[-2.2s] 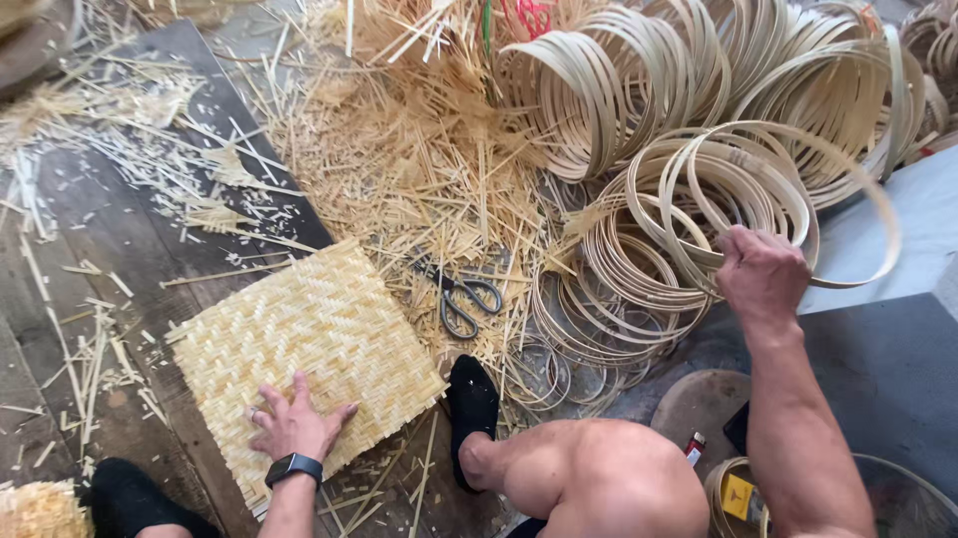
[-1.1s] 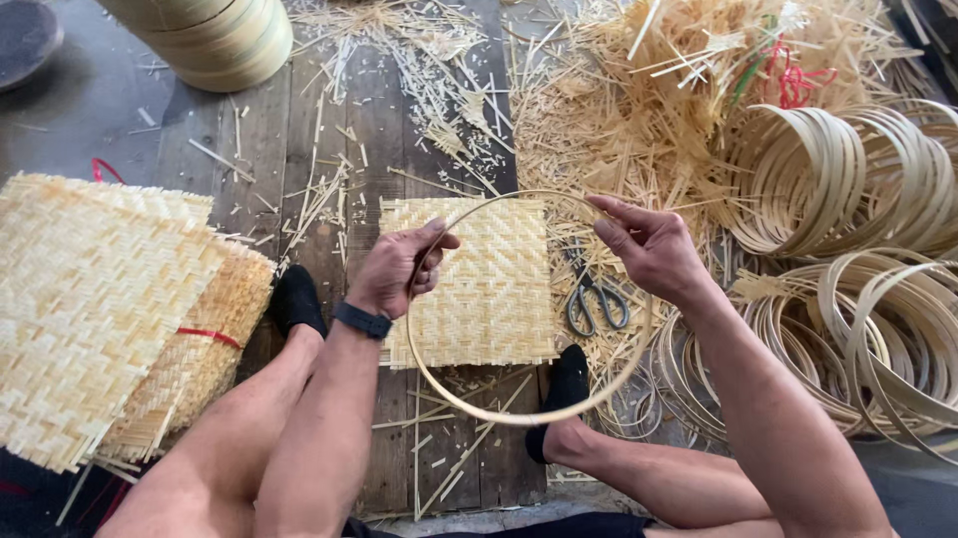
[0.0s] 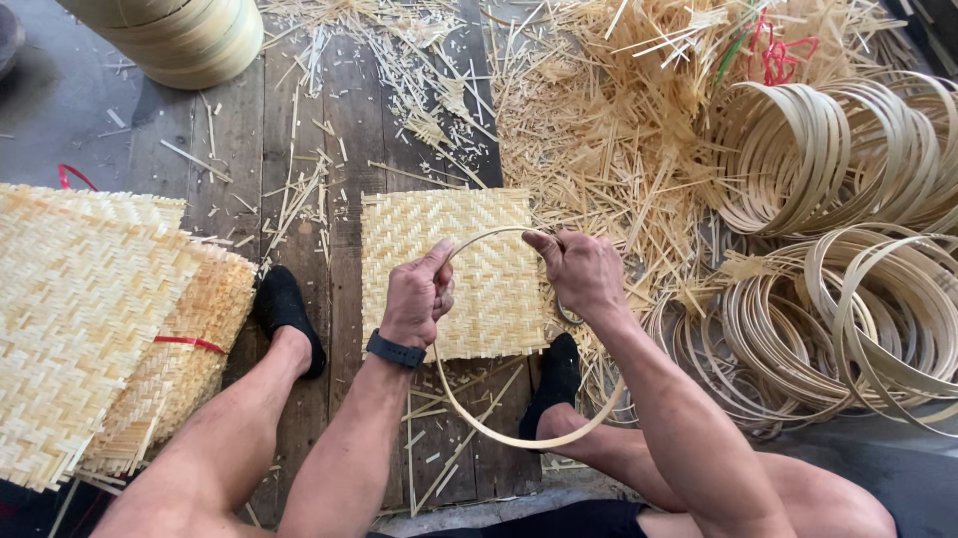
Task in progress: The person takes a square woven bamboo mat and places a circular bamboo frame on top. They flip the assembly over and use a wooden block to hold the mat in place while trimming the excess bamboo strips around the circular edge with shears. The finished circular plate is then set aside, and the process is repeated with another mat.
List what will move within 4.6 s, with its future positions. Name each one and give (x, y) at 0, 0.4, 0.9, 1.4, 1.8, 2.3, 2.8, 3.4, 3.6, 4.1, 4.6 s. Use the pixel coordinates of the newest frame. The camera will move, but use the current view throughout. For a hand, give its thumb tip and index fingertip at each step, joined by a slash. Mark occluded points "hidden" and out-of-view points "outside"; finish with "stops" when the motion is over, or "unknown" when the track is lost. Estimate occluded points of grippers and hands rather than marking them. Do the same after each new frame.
circular bamboo hoop: (527, 336) (511, 294) (500, 267) (503, 272) (459, 275) (450, 284) (450, 278) (452, 285) (452, 284) (448, 268) (453, 279)
left hand: (442, 244)/(442, 278) (400, 236)/(397, 268) (381, 232)/(386, 264) (383, 243)/(385, 275) (369, 265)/(363, 262) (373, 291)/(371, 275) (372, 288)/(365, 280) (378, 292)/(370, 290) (376, 295)/(369, 295) (421, 224)/(409, 204) (436, 204)/(436, 201)
right hand: (528, 240)/(564, 269) (612, 219)/(613, 256) (620, 213)/(613, 258) (629, 203)/(636, 250) (548, 260)/(551, 250) (522, 274)/(529, 262) (523, 269)/(532, 265) (525, 278)/(536, 273) (525, 277)/(535, 272) (404, 338)/(409, 284) (422, 326)/(414, 298)

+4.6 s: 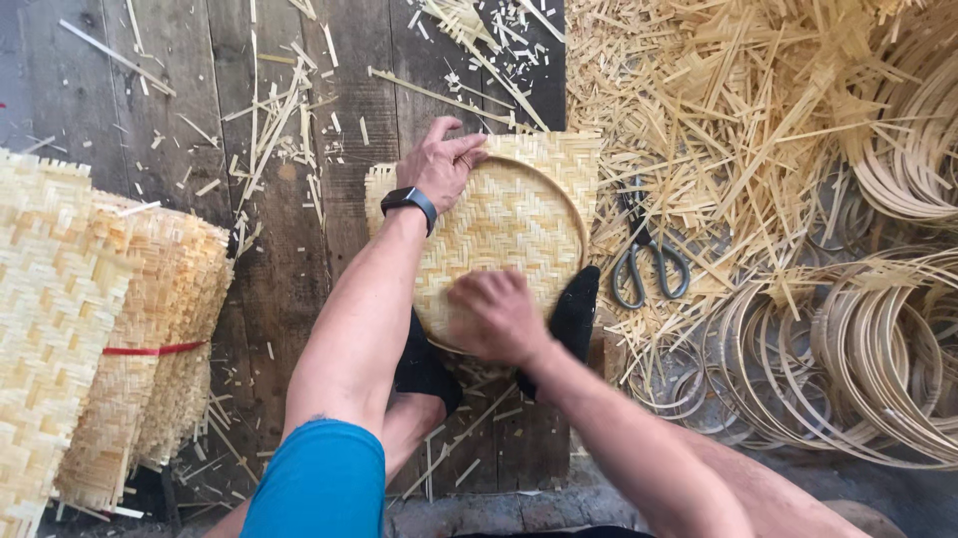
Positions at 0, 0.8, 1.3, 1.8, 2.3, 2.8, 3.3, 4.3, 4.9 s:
woven bamboo mat: (491, 236) (488, 268) (492, 276) (485, 295) (497, 285) (484, 213) (498, 231) (512, 253) (515, 272)
circular bamboo hoop: (497, 251) (492, 267) (495, 275) (493, 290) (505, 283) (484, 219) (497, 236) (512, 258) (516, 278)
left hand: (483, 152)/(483, 141) (499, 148)/(476, 173) (499, 156)/(470, 189) (462, 145)/(457, 145) (408, 213)/(418, 256) (398, 171)/(361, 189) (397, 220)/(394, 227) (395, 211)/(429, 213) (486, 277)/(463, 224)
right hand: (456, 326)/(447, 288) (566, 184)/(561, 220) (557, 170)/(564, 192) (451, 156)/(454, 149) (417, 199)/(479, 211) (689, 248)/(708, 232) (633, 310)/(638, 307) (637, 240)/(609, 227) (553, 260)/(540, 221)

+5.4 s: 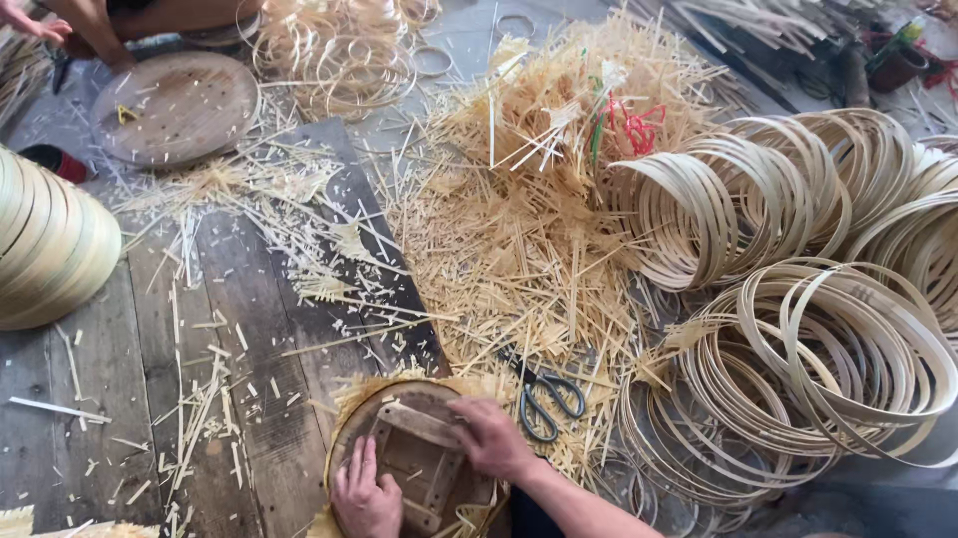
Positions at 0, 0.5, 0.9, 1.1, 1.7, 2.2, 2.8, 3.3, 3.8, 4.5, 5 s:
woven bamboo mat: (415, 457) (388, 473) (382, 467) (381, 464) (380, 471) (378, 476) (375, 483) (378, 485) (374, 483) (372, 492) (361, 492)
circular bamboo hoop: (415, 462) (389, 477) (383, 466) (381, 464) (380, 471) (380, 473) (376, 483) (380, 485) (375, 483) (375, 491) (368, 491)
round wooden block: (415, 457) (389, 473) (383, 461) (382, 458) (383, 465) (384, 467) (379, 477) (381, 480) (377, 478) (377, 488) (369, 489)
black metal shears: (539, 389) (522, 405) (524, 435) (492, 442) (482, 425) (483, 422) (454, 416) (458, 411) (453, 414) (463, 413) (462, 415)
left hand: (379, 469)/(368, 432) (442, 441)/(367, 416) (438, 467)/(394, 408) (439, 466)/(401, 407) (435, 478)/(407, 413) (417, 507)/(419, 437) (436, 450)/(378, 439) (443, 489)/(398, 446) (435, 512)/(404, 451) (420, 490)/(377, 463) (430, 468)/(361, 437)
right hand: (455, 431)/(450, 407) (535, 439)/(545, 414) (526, 459)/(539, 435) (497, 458)/(511, 427) (489, 428)/(511, 425) (493, 422)/(509, 424) (473, 424)/(487, 415) (480, 413)/(482, 394) (467, 413)/(479, 401) (484, 409)/(491, 405) (476, 409)/(487, 408)

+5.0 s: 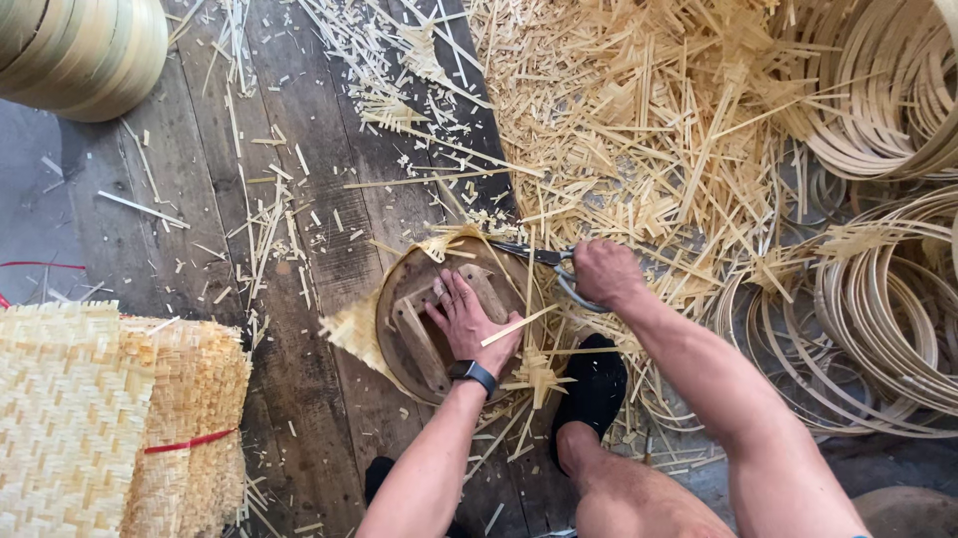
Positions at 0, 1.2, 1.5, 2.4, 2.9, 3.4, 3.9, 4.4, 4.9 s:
woven bamboo mat: (446, 320) (444, 320) (451, 322) (457, 323) (459, 324) (457, 330) (457, 337) (457, 336) (462, 331)
black metal shears: (558, 266) (556, 271) (543, 272) (534, 269) (550, 284) (546, 277) (538, 272) (689, 218) (671, 202)
left hand: (516, 315)/(451, 270) (505, 360)/(479, 281) (495, 372)/(490, 294) (515, 340)/(468, 291) (507, 363)/(481, 299) (480, 391)/(486, 317) (462, 399)/(494, 332) (480, 389)/(488, 342) (557, 372)/(556, 353)
right hand: (576, 263)/(588, 264) (563, 272)/(582, 266) (556, 266)/(578, 263) (552, 265)/(570, 246) (555, 271)/(572, 260) (566, 280)/(576, 263) (555, 274)/(570, 272) (670, 227)/(684, 249) (657, 205)/(675, 225)

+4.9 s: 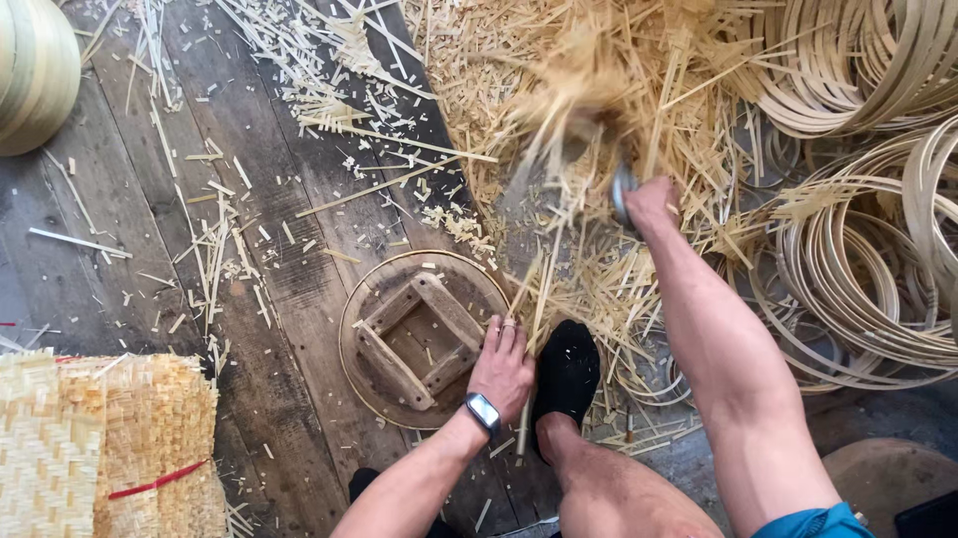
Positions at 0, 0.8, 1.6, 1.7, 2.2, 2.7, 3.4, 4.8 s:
woven bamboo mat: (425, 339) (431, 323) (423, 319) (422, 325) (422, 331) (426, 308) (420, 324) (308, 262)
circular bamboo hoop: (425, 339) (431, 323) (423, 319) (422, 325) (422, 331) (426, 308) (420, 324) (308, 262)
round wooden block: (425, 339) (426, 329) (425, 322) (426, 327) (430, 326) (429, 298) (420, 308) (502, 329)
black metal shears: (620, 182) (604, 221) stops
left hand: (524, 368)/(523, 349) (441, 238)/(429, 240) (368, 277)/(362, 274) (367, 284)/(359, 283) (359, 348)/(359, 359) (414, 374)/(410, 368) (373, 351)/(370, 352) (333, 323)/(348, 314)
right hand: (606, 187)/(627, 205) (499, 300)/(506, 298) (503, 310)/(515, 308) (503, 314)/(514, 312) (508, 314)/(516, 309) (516, 305)/(520, 296) (480, 304)/(495, 277) (556, 300)/(524, 291)

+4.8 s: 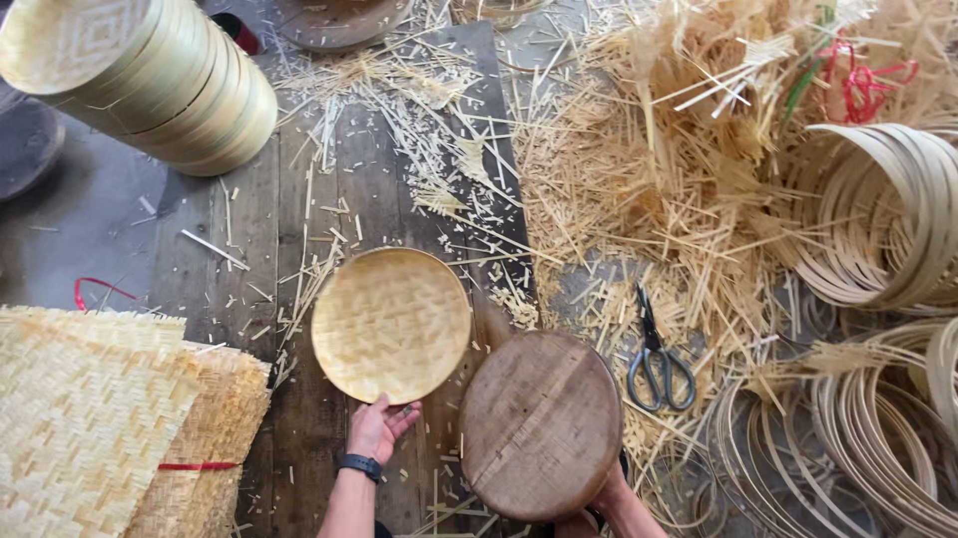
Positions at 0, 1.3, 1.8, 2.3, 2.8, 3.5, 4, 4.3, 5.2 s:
woven bamboo mat: (391, 326) (266, 153) stops
circular bamboo hoop: (391, 326) (346, 114) stops
round wooden block: (540, 426) (445, 391) (442, 444) hidden hidden hidden hidden hidden hidden
woven bamboo mat: (82, 433) outside (227, 372) (462, 381) (450, 370) (435, 365) (443, 371) (467, 357) (470, 389)
left hand: (383, 392)/(396, 388) (101, 534)/(70, 493) (360, 456)/(367, 421) (403, 392)/(387, 389) (406, 387)/(395, 392) (401, 393)/(388, 392) (400, 396)/(384, 389) (467, 440)/(441, 371) (481, 435)/(447, 367)
right hand: (592, 419)/(562, 406) (536, 411)/(528, 405) (589, 366)/(546, 373) (562, 388)/(565, 385) (484, 421)/(480, 378) (481, 423)/(471, 378) (476, 430)/(467, 382) (489, 418)/(479, 370) outside

